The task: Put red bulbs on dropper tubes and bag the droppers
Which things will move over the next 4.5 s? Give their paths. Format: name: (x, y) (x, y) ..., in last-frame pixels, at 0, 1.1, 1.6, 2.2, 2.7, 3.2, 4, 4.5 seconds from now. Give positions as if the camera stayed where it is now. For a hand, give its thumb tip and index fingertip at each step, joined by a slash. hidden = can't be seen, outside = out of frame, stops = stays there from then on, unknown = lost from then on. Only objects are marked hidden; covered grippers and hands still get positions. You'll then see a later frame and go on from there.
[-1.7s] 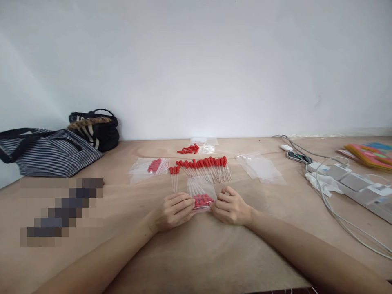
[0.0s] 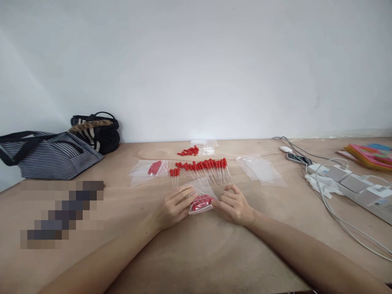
clear zip bag of red-bulb droppers: (198, 196) (148, 168) (145, 170) (141, 173) (138, 179) stops
clear zip bag: hidden hidden hidden hidden hidden (163, 167) (162, 156) (190, 209)
left hand: (192, 207)/(198, 200) (137, 162)/(136, 162) unknown
right hand: (215, 203)/(214, 205) (223, 190)/(219, 185) (223, 189)/(219, 184) (223, 189)/(218, 185) (224, 189)/(218, 185) (223, 190)/(218, 186) (223, 189)/(218, 185) (216, 204)/(211, 207)

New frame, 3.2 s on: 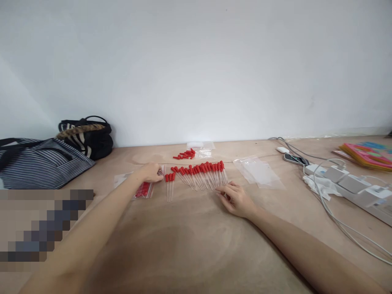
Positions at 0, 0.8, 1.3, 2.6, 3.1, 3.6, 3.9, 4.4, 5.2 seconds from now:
clear zip bag: (159, 172) (157, 161) (187, 218) (182, 222) (182, 221) (181, 221) (181, 221) (186, 218) (186, 215)
left hand: (160, 176)/(160, 176) (160, 153)/(160, 144) (215, 260)/(221, 215) (209, 234)/(204, 204) (208, 232)/(203, 203) (205, 230)/(203, 202) (204, 230)/(202, 202) (200, 239)/(199, 202) (204, 231)/(201, 198)
right hand: (221, 195)/(216, 192) (221, 195)/(216, 191) (214, 211)/(209, 215) (212, 226)/(207, 226) (214, 229)/(207, 228) (212, 233)/(199, 227) (212, 251)/(192, 227) (211, 239)/(211, 239) (223, 169)/(226, 164)

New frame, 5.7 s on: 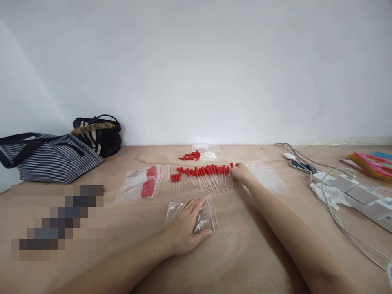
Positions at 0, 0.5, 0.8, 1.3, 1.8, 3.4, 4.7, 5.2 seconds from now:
dropper with red bulb: (232, 174) (228, 194) (210, 210) (200, 223) (200, 219) stops
dropper with red bulb: hidden hidden (229, 177) (229, 177) (229, 177) hidden (202, 222) (202, 222)
left hand: (210, 233)/(207, 201) (210, 232)/(206, 200) (209, 233)/(206, 199) (210, 235)/(209, 198) (200, 235)/(200, 202) (199, 234)/(203, 209) stops
right hand: (230, 171)/(233, 164) (229, 189)/(235, 177) (218, 202)/(217, 197) (213, 220)/(206, 220) (212, 214)/(209, 212) unknown

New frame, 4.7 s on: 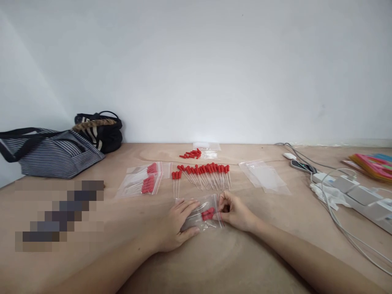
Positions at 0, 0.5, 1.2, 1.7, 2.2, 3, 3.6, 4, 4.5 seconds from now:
dropper with red bulb: (228, 176) (229, 175) (234, 196) (238, 199) (222, 208) (202, 212) hidden hidden hidden
dropper with red bulb: hidden hidden hidden hidden (227, 177) (227, 177) (227, 176) (229, 185) (233, 202)
right hand: (214, 221)/(221, 208) (229, 167)/(231, 165) (240, 177)/(239, 178) (245, 183)/(245, 183) (232, 199)/(232, 199) (212, 222)/(218, 209) (223, 168)/(226, 169) unknown

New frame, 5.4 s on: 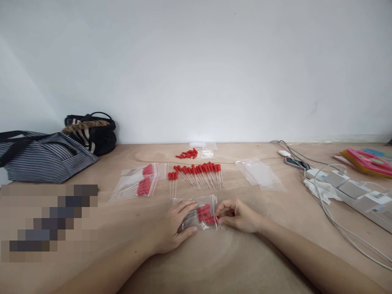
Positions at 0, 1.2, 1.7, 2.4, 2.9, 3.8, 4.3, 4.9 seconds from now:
dropper with red bulb: (220, 175) (220, 175) (220, 175) (224, 180) (229, 185) (218, 212) (210, 217) hidden
right hand: (217, 223)/(216, 221) (216, 165)/(220, 167) (218, 162)/(219, 164) unknown

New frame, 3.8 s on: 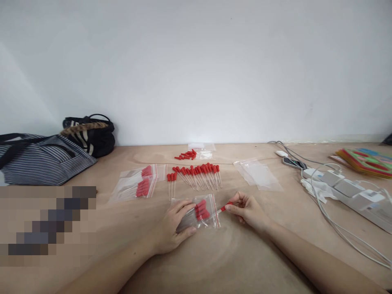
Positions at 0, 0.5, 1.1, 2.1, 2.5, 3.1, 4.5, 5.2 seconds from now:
clear zip bag: (195, 213) (195, 213) (194, 214) (204, 211) (206, 191) stops
dropper with red bulb: (217, 212) (209, 217) hidden hidden hidden hidden hidden hidden
left hand: (193, 228)/(198, 206) (193, 228)/(198, 206) (193, 229)/(198, 206) (194, 222)/(203, 212) (198, 213)/(201, 203) (194, 207)/(194, 209) (200, 204)/(202, 205) (193, 203)/(197, 205)
right hand: (226, 206)/(232, 206) (216, 217)/(217, 215) (208, 223)/(214, 219) (213, 202)/(216, 207) (216, 189)/(217, 192) (220, 212)/(216, 204) (210, 203)/(211, 205) (208, 202)/(208, 203)

